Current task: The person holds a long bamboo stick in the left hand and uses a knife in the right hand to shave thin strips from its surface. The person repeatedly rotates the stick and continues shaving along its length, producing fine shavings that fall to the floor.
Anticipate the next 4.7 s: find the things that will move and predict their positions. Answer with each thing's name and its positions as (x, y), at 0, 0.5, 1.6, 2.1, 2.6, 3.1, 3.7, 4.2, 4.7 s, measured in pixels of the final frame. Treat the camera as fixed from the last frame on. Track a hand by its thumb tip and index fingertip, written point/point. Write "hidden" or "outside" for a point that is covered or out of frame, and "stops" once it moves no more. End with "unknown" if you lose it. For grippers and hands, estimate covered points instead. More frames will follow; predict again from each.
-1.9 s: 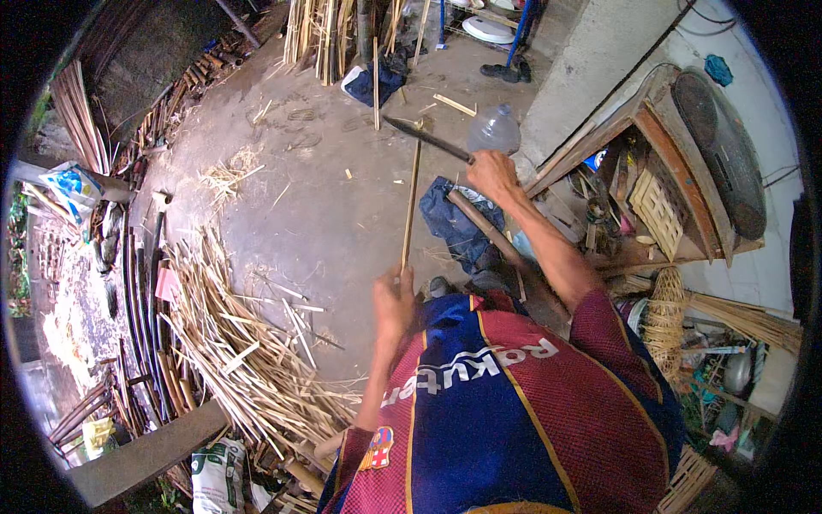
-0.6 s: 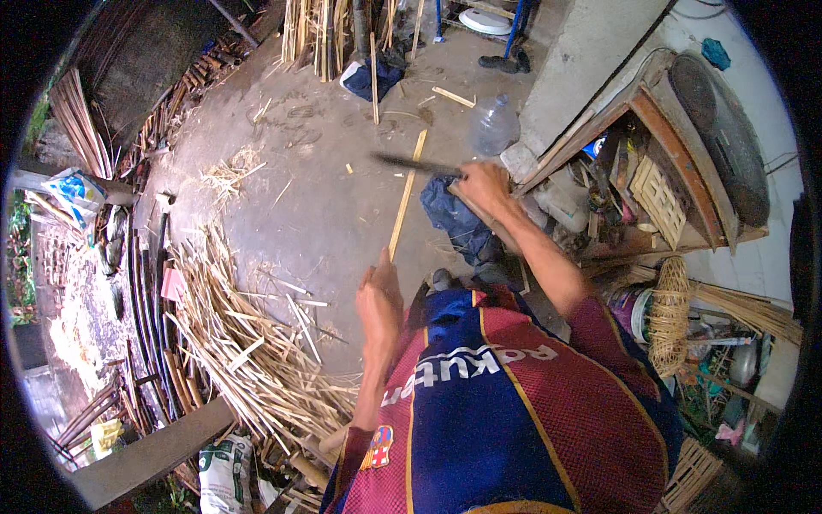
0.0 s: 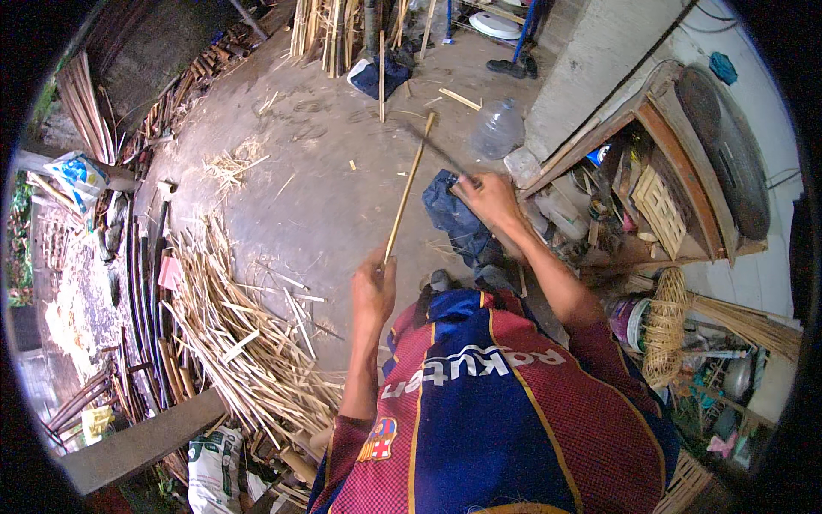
flat bamboo strip: (408, 189) (414, 183) (403, 194) (424, 211) (327, 173) (427, 237) (429, 169) (419, 178) (415, 191)
large knife with wooden handle: (443, 157) (409, 217) (414, 181) (486, 158) (438, 178) (463, 135) (418, 208) (422, 218) (434, 179)
left hand: (391, 262)/(385, 246) (399, 254)/(394, 232) (392, 265)/(384, 246) (401, 278)/(388, 256) (397, 187)/(394, 190) (410, 274)/(423, 265) (426, 233)/(427, 227) (412, 251)/(408, 241) (410, 253)/(408, 244)
right hand: (461, 183)/(470, 183) (448, 214)/(438, 201) (447, 202)/(446, 192) (493, 162)/(500, 167) (420, 202)/(424, 213) (477, 167)/(485, 145) (459, 214)/(459, 210) (462, 224)/(458, 210) (469, 194)/(472, 188)

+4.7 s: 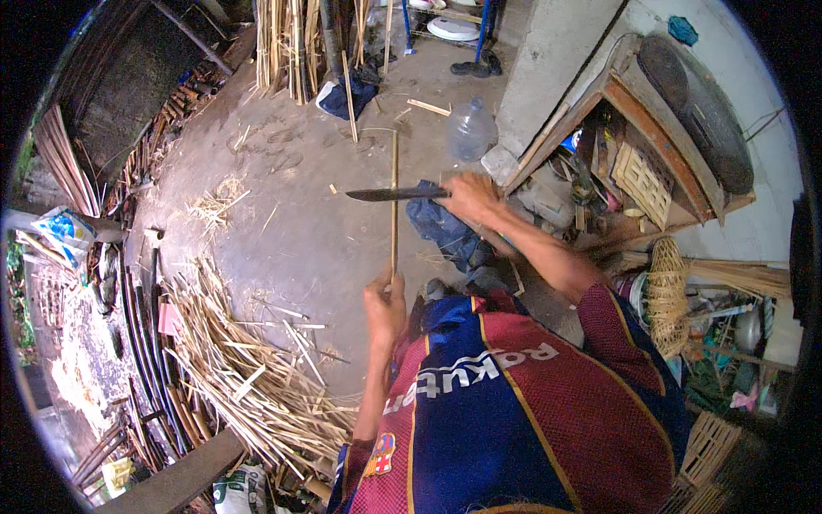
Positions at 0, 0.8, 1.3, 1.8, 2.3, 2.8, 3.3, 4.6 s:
flat bamboo strip: (394, 208) (407, 232) (368, 205) (391, 204) (375, 211) (398, 209) (396, 227) (371, 245)
large knife with wooden handle: (411, 193) (473, 126) (437, 205) (424, 198) (467, 149) (414, 185) (423, 179) (388, 200)
left hand: (399, 271)/(396, 262) (406, 303)/(402, 295) (388, 268)/(373, 251) (402, 276)/(389, 261) (387, 284)/(397, 267) (403, 276)/(409, 272) (396, 294)/(407, 296) (376, 293)/(391, 303)
right hand: (448, 203)/(450, 196) (478, 152)/(489, 160) (443, 209)/(451, 225) (429, 206)/(447, 210) (470, 158)/(480, 192) (432, 199)/(461, 204) (441, 187)/(460, 195) (412, 215)/(431, 213)

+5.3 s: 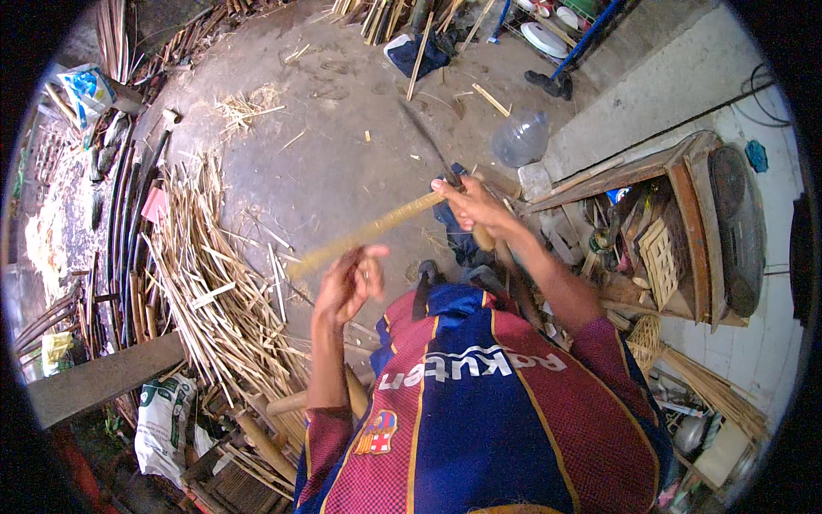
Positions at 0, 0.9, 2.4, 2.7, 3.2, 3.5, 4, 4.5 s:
flat bamboo strip: (367, 233) (394, 154) (411, 187) (399, 204) (394, 202) (392, 197) (417, 154) (425, 172)
large knife with wooden handle: (442, 163) (424, 187) (410, 201) (497, 128) (470, 144) (451, 155) (415, 177) (434, 165)
left hand: (362, 252)/(391, 243) (405, 218)/(411, 210) (407, 253)/(401, 237) (391, 271)/(383, 254) (384, 261)/(374, 250) (382, 253)/(378, 245) (418, 214)/(417, 207) (420, 241)/(421, 245)
right hand: (436, 187)/(447, 202) (452, 203)/(458, 204) (439, 216)/(439, 204) (497, 156)/(508, 167) (518, 290)/(528, 292) (528, 296)/(536, 295) (440, 191)/(450, 194) (465, 192)/(463, 187)

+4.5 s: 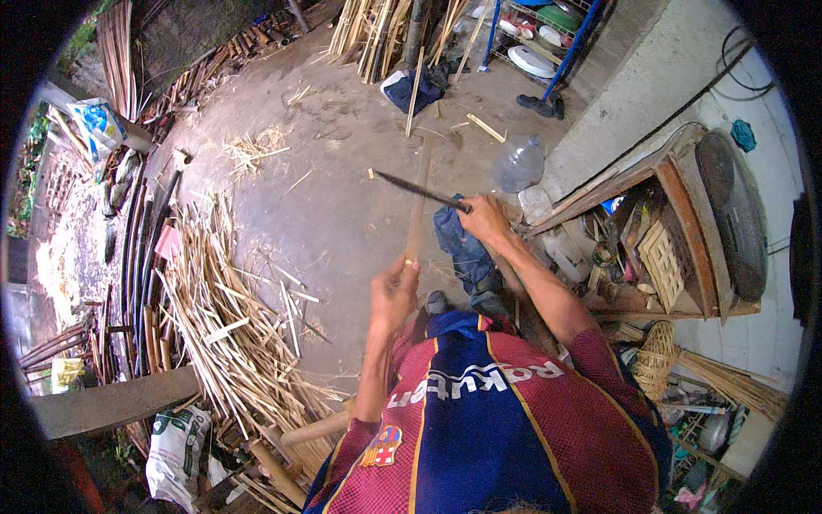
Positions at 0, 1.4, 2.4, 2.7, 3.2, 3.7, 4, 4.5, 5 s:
flat bamboo strip: (419, 202) (417, 216) (409, 228) (401, 214) (398, 230) (385, 223) (394, 215) (388, 221) (399, 218)
large knife with wooden handle: (430, 195) (437, 232) (507, 184) (424, 244) (428, 212) (416, 260) (417, 247) (424, 251) (417, 216)
left hand: (419, 266)/(420, 270) (404, 282)/(400, 275) (399, 286)/(397, 275) (397, 272)/(394, 261) (395, 285)/(392, 273) (394, 279)/(394, 269) (403, 273)/(399, 265) (409, 278)/(392, 273) (412, 276)/(400, 270)
right hand: (460, 218)/(459, 214) (472, 248)/(470, 238) (500, 201)/(503, 223) (453, 257)/(466, 262) (448, 239)/(462, 246) (444, 254)/(463, 251) (444, 233)/(460, 230) (455, 250)/(470, 247) (444, 225)/(460, 229)

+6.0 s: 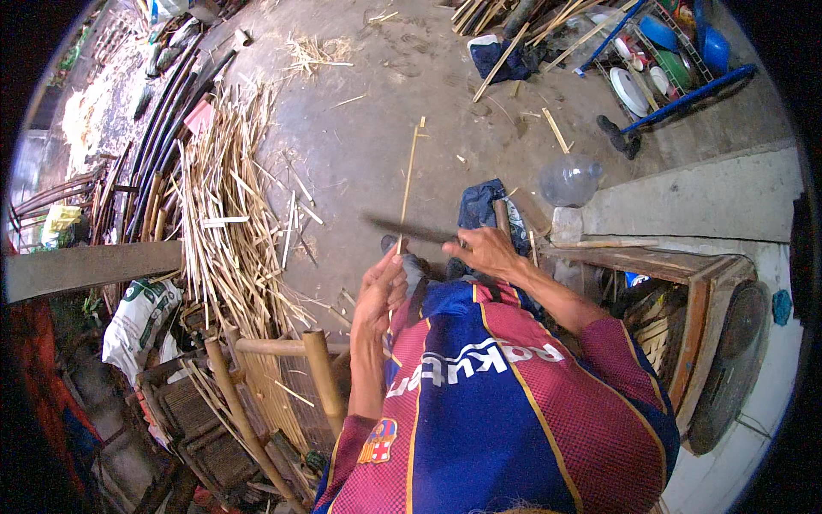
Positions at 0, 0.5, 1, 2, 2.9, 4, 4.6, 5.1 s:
flat bamboo strip: (407, 193) (404, 204) (364, 195) (357, 185) (360, 183) (367, 204) (367, 205) (329, 154)
large knife with wooden handle: (423, 234) (464, 141) (397, 197) (395, 189) (377, 227) (417, 177) (440, 158) (399, 175)
left hand: (400, 257)/(406, 245) (392, 271)/(400, 256) (356, 245)/(370, 233) (352, 245)/(347, 231) (341, 247)/(338, 244) (346, 257)/(343, 252) (344, 256)/(338, 248) (331, 207)/(326, 199)
right hand: (449, 239)/(471, 240) (465, 176)/(479, 192) (421, 203)/(444, 207) (422, 195)/(445, 206) (400, 221)/(427, 226) (427, 193)/(451, 203) (427, 171)/(441, 170) (385, 185)/(392, 202)

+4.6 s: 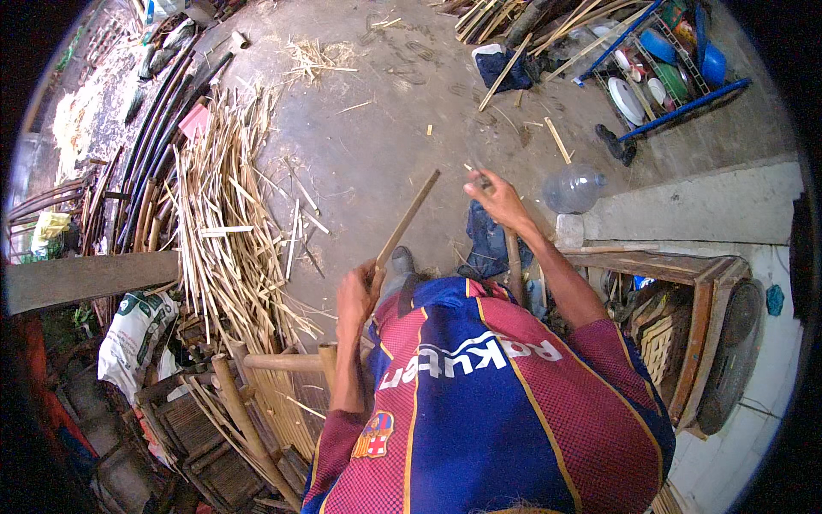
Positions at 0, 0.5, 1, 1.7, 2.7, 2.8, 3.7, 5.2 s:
flat bamboo strip: (407, 220) (367, 166) (358, 156) (402, 181) (395, 178) (400, 178) (412, 199) (404, 205)
large knife with wooden handle: (479, 173) (440, 190) (432, 205) (429, 184) (415, 247) (416, 236) (491, 145) (499, 155)
left hand: (385, 272)/(376, 264) (375, 222)/(366, 213) (370, 211)/(378, 207) (399, 244)/(396, 231) (396, 249)/(400, 244) (396, 248)/(398, 245) (399, 267)/(398, 259) (399, 271)/(398, 263)
right hand: (469, 186)/(477, 185) (427, 200)/(431, 217) (430, 223)/(443, 227) (456, 209)/(457, 206) (458, 250)/(460, 243) (458, 244)/(458, 236) (489, 175)/(497, 183) (499, 175)/(505, 183)

